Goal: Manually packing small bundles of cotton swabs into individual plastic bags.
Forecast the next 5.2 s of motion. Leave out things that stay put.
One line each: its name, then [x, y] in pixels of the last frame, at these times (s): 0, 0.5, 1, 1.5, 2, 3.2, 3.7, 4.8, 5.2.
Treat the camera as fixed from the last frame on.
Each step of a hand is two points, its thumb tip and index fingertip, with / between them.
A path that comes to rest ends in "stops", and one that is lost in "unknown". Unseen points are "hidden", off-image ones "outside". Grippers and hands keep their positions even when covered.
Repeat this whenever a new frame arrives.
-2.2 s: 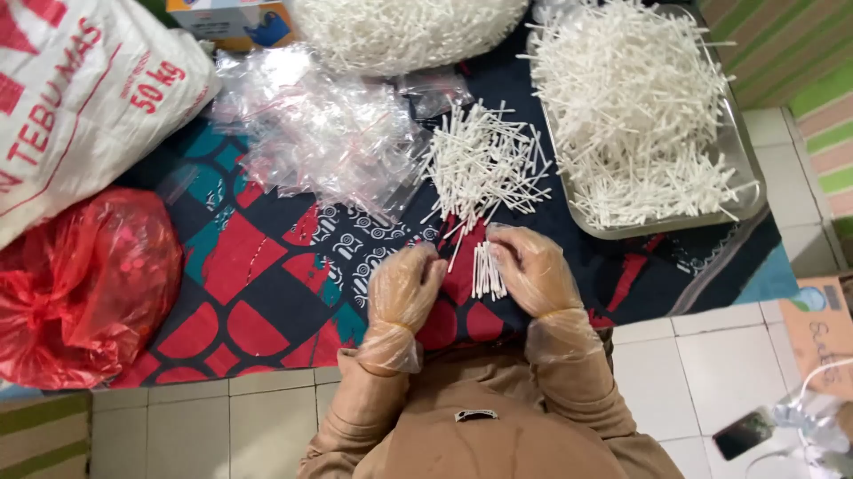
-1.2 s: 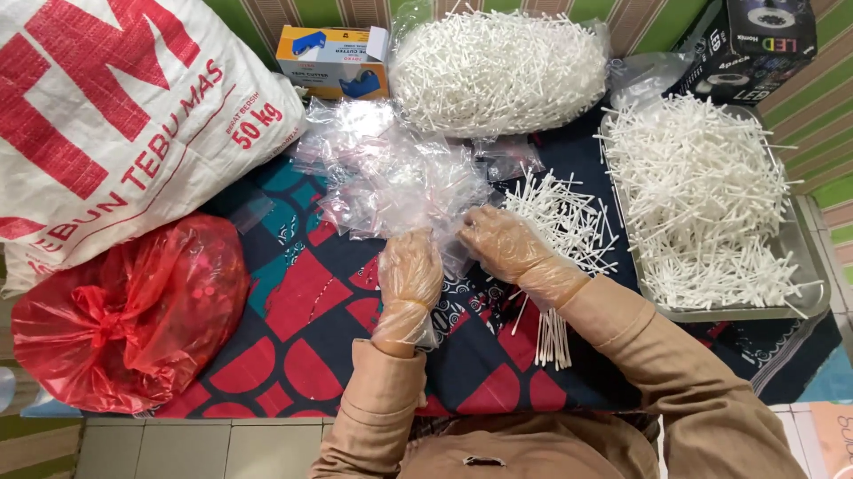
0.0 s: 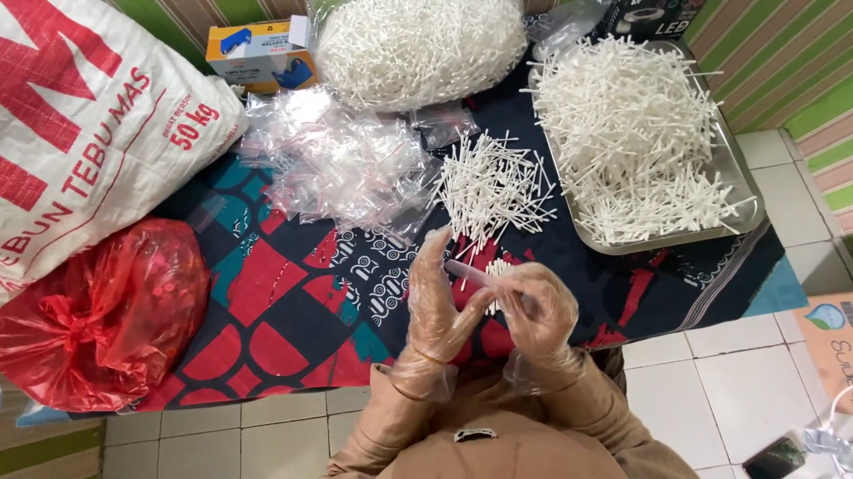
small clear zip bag: [472, 275] [481, 283] [471, 292] [465, 284] [465, 285] [468, 292] [458, 293] [469, 299] [488, 303]
white cotton swab: hidden hidden hidden hidden hidden hidden hidden [536, 267] [505, 298]
left hand: [500, 291]/[446, 232] [505, 295]/[467, 251] [476, 278]/[470, 266] [481, 285]/[468, 267] [486, 285]/[476, 265] [482, 293]/[474, 271] [461, 285]/[460, 266] [501, 303]/[479, 279] [520, 310]/[498, 284]
right hand: [489, 284]/[500, 285] [484, 301]/[496, 300] [478, 315]/[479, 292] [466, 298]/[467, 286] [460, 303]/[463, 303] [502, 294]/[501, 276] [501, 282]/[513, 275] [539, 268]/[532, 250] [516, 295]/[515, 300]

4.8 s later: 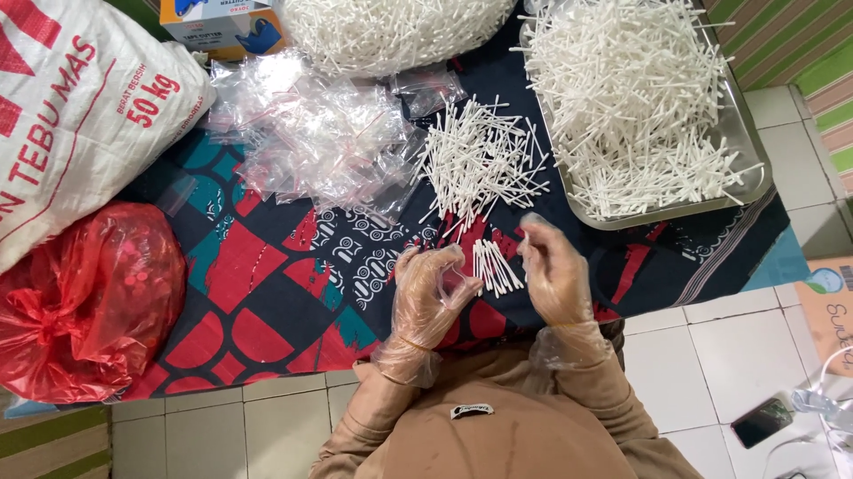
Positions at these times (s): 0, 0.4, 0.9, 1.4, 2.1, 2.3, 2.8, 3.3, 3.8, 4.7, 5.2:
small clear zip bag: [453, 281] [474, 283] [468, 283] [428, 275] [452, 280] [455, 278] [476, 283] [439, 276] [442, 274] [464, 278] [478, 283]
white cotton swab: [525, 243] [489, 282] hidden hidden hidden hidden hidden hidden hidden hidden hidden
white cotton swab: hidden hidden hidden hidden [509, 251] [515, 246] [499, 278] hidden hidden hidden hidden
white cotton swab: hidden hidden hidden hidden hidden hidden hidden hidden hidden [528, 272] [496, 284]
left hand: [488, 283]/[463, 260] [508, 289]/[484, 263] [495, 290]/[479, 256] [458, 272]/[434, 240] [492, 290]/[463, 256] [495, 288]/[465, 256] [511, 296]/[488, 260] [479, 279]/[452, 250] [480, 278]/[454, 252] [499, 288]/[477, 257] [510, 290]/[489, 257]
right hand: [528, 244]/[521, 225] [500, 279]/[499, 283] [480, 278]/[478, 281] [504, 261]/[511, 257] [514, 259]/[511, 255] [518, 256]/[519, 233] [495, 278]/[507, 269] [504, 258]/[503, 251] [505, 262]/[506, 260] [531, 252]/[532, 244] [507, 281]/[512, 281]

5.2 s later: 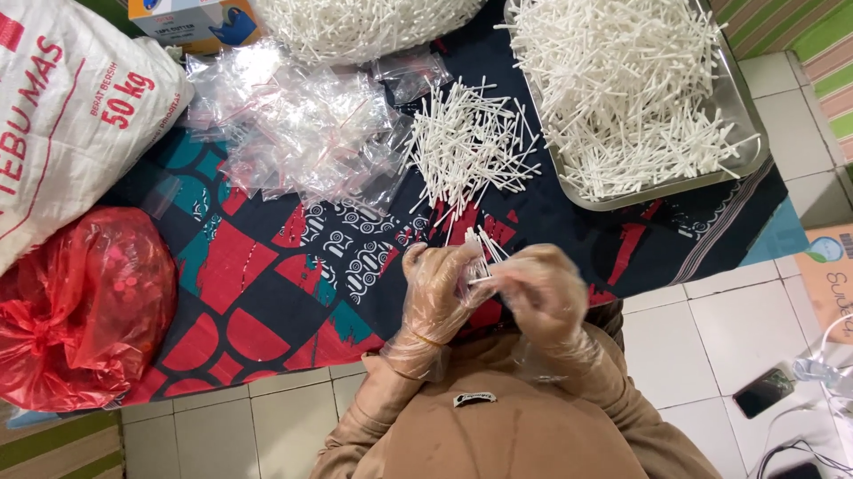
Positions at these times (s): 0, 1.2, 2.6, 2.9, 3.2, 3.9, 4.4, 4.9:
small clear zip bag: [469, 277] [464, 279] [439, 277] [451, 274] [455, 272] [464, 273] [473, 275] [442, 270]
white cotton swab: hidden hidden [494, 235] [503, 238] [509, 240] [508, 254] [492, 273] hidden
left hand: [502, 283]/[479, 250] [504, 302]/[476, 258] [481, 288]/[452, 258] [488, 289]/[461, 260] [495, 285]/[468, 256] [500, 285]/[474, 253] [507, 287]/[485, 257] [478, 278]/[453, 250]
right hand: [495, 276]/[501, 276] [529, 255]/[532, 245] [501, 246]/[498, 237] [507, 245]/[503, 222] [512, 239]/[509, 219] [511, 236]/[514, 223] [512, 270]/[518, 273] [502, 257]/[491, 252]

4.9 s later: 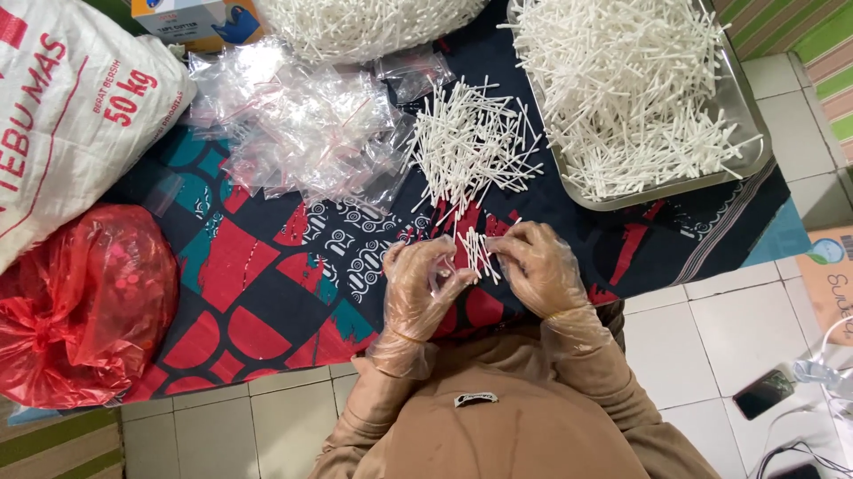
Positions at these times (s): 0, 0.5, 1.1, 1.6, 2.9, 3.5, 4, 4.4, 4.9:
small clear zip bag: [444, 269] [445, 271] [460, 272] [452, 274] [461, 285] [426, 273] [442, 272] [462, 284] [430, 276]
white cotton swab: [497, 239] [493, 238] [507, 265] hidden hidden hidden hidden hidden hidden
white cotton swab: hidden hidden hidden hidden hidden hidden [512, 234] [475, 278] hidden
left hand: [480, 277]/[455, 249] [483, 276]/[456, 250] [497, 281]/[472, 252] [489, 282]/[465, 253] [495, 293]/[475, 256] [465, 271]/[438, 249] [479, 276]/[453, 253] [496, 290]/[473, 256] [469, 275]/[443, 251]
right hand: [504, 255]/[493, 251] [504, 253]/[500, 252] [522, 256]/[533, 249] [493, 250]/[490, 246] [474, 278]/[470, 275] [479, 250]/[489, 250] [508, 233]/[518, 202] [465, 273]/[472, 270] [491, 250]/[494, 242]

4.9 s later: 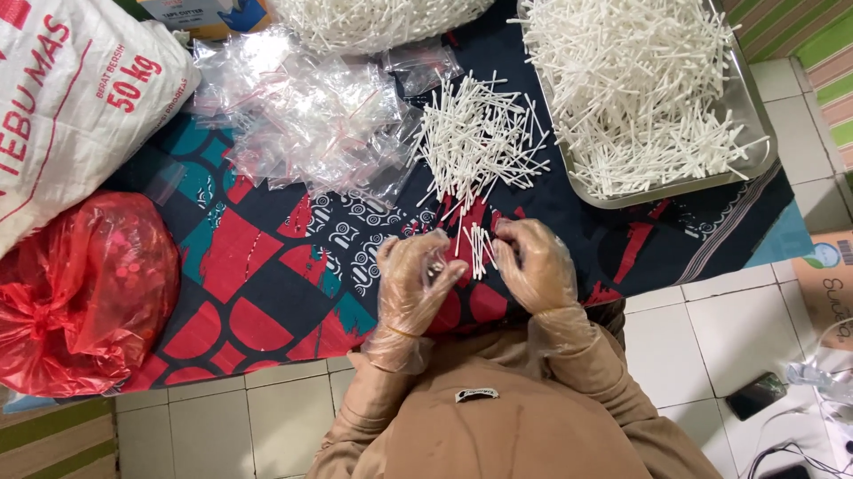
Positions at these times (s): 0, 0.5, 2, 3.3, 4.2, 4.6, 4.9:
small clear zip bag: [435, 269] [429, 267] [428, 270] [447, 275] [428, 272] [431, 271] [463, 275]
left hand: [473, 268]/[448, 243] [468, 265]/[443, 242] [470, 268]/[446, 247] [483, 280]/[461, 256] [465, 270]/[440, 251] [466, 270]/[442, 251] [500, 281]/[477, 257]
right hand: [495, 243]/[498, 236] [490, 244]/[497, 241] [488, 250]/[494, 240] [484, 262]/[479, 260] [472, 247]/[483, 244] [496, 243]/[496, 232] [516, 238]/[524, 213]

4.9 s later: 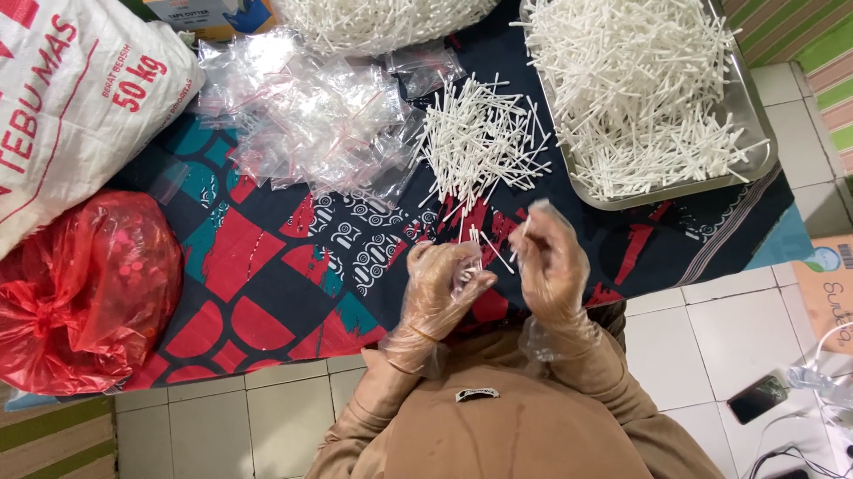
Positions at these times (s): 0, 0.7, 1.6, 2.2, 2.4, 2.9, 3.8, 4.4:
small clear zip bag: [465, 274] [462, 279] [443, 272] [456, 272] [461, 278] [434, 276] [431, 273] [445, 271]
white cotton swab: [518, 245] [468, 277] hidden hidden hidden hidden hidden hidden
white cotton swab: [496, 251] [496, 251] [486, 245] [506, 262] [471, 270] hidden hidden hidden
white cotton swab: hidden hidden hidden hidden hidden hidden [495, 237] [537, 233]
left hand: [502, 280]/[479, 257] [476, 265]/[476, 236] [475, 267]/[458, 251] [488, 273]/[471, 251] [486, 271]/[473, 250] [472, 273]/[452, 256] [465, 267]/[448, 252] [478, 269]/[460, 250]
right hand: [519, 237]/[527, 212] [475, 270]/[463, 267] [490, 250]/[495, 248] [510, 262]/[530, 254] [473, 270]/[476, 272] [487, 237]/[486, 235] [497, 243]/[503, 239] [542, 220]/[543, 205]

